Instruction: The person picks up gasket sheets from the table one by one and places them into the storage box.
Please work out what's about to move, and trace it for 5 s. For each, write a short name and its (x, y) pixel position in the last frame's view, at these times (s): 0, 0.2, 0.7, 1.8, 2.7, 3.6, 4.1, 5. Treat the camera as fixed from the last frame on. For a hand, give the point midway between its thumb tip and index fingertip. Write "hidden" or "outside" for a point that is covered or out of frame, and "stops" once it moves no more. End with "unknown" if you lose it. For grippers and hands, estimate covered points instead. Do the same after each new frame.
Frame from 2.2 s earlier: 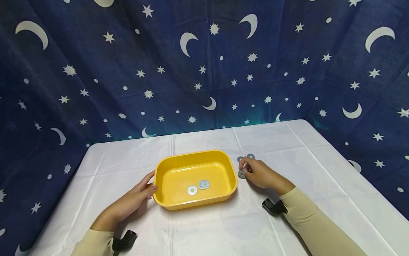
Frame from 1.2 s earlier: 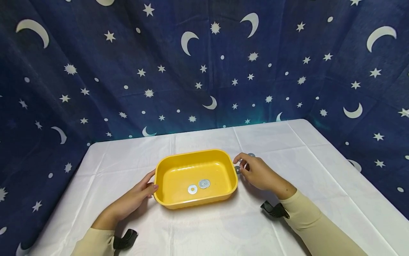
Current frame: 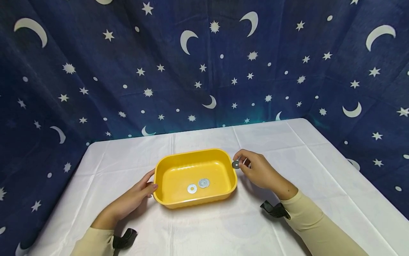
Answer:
silver metal washer gasket: (236, 164) (234, 166) (227, 168) (199, 183) (202, 191) stops
right hand: (238, 164) (236, 165) (230, 167) (200, 182) (203, 188) (200, 182) (200, 176) (224, 152)

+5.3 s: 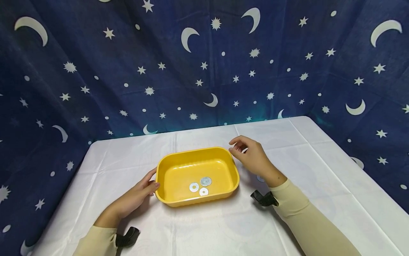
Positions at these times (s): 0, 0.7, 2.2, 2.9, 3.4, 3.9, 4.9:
silver metal washer gasket: hidden hidden (251, 162) (252, 163) (252, 164) (253, 163) (243, 156)
right hand: (231, 148) (244, 149) (252, 162) (253, 163) (254, 164) (254, 163) (246, 154)

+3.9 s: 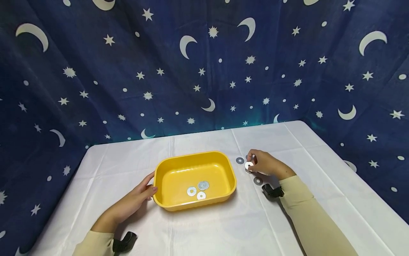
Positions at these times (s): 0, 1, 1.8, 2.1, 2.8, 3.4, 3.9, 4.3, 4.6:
silver metal washer gasket: (249, 166) (240, 159) (228, 163) (223, 168) (214, 177) (199, 186) (184, 190) (181, 193) (181, 194)
right hand: (250, 167) (242, 157) (229, 162) (223, 169) (214, 179) (198, 188) (183, 191) stops

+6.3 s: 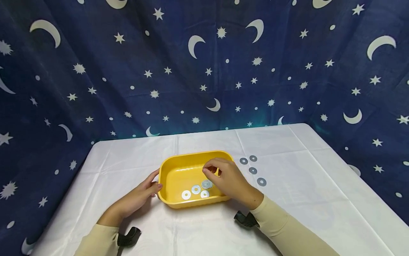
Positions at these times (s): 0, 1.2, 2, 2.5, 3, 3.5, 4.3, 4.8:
right hand: (204, 172) (249, 160) (254, 165) (254, 171) (255, 173) (256, 172) (255, 170) (255, 169)

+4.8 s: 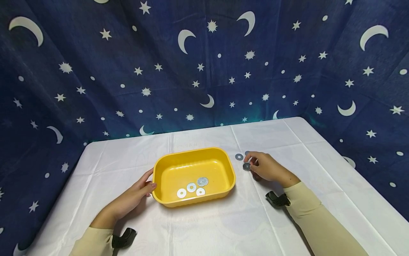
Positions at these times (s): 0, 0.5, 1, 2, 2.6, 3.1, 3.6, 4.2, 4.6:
silver metal washer gasket: (247, 166) (244, 164) (232, 164) (202, 171) (186, 176) (178, 179) (180, 181) (182, 184) (182, 184)
right hand: (250, 165) (246, 164) (235, 164) (203, 170) (188, 176) (178, 178) (182, 181) stops

